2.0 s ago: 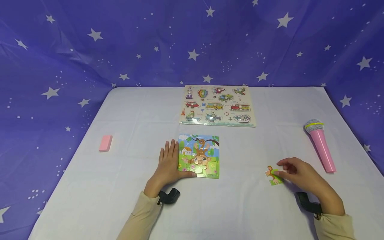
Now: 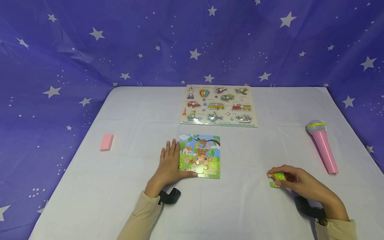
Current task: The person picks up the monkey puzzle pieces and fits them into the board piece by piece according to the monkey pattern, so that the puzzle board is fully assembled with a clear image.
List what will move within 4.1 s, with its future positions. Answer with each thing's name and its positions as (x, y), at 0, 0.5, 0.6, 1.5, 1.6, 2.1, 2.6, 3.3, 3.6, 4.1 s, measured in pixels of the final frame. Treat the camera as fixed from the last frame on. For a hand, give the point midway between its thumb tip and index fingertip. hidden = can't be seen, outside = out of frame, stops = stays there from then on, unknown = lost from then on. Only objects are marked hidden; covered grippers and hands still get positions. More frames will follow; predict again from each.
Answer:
green monkey jigsaw piece: (277, 179) (262, 179) (256, 180) (212, 159) (212, 160) (212, 164) stops
right hand: (272, 179) (260, 179) (255, 179) (212, 154) (212, 155) (211, 162) (208, 166) stops

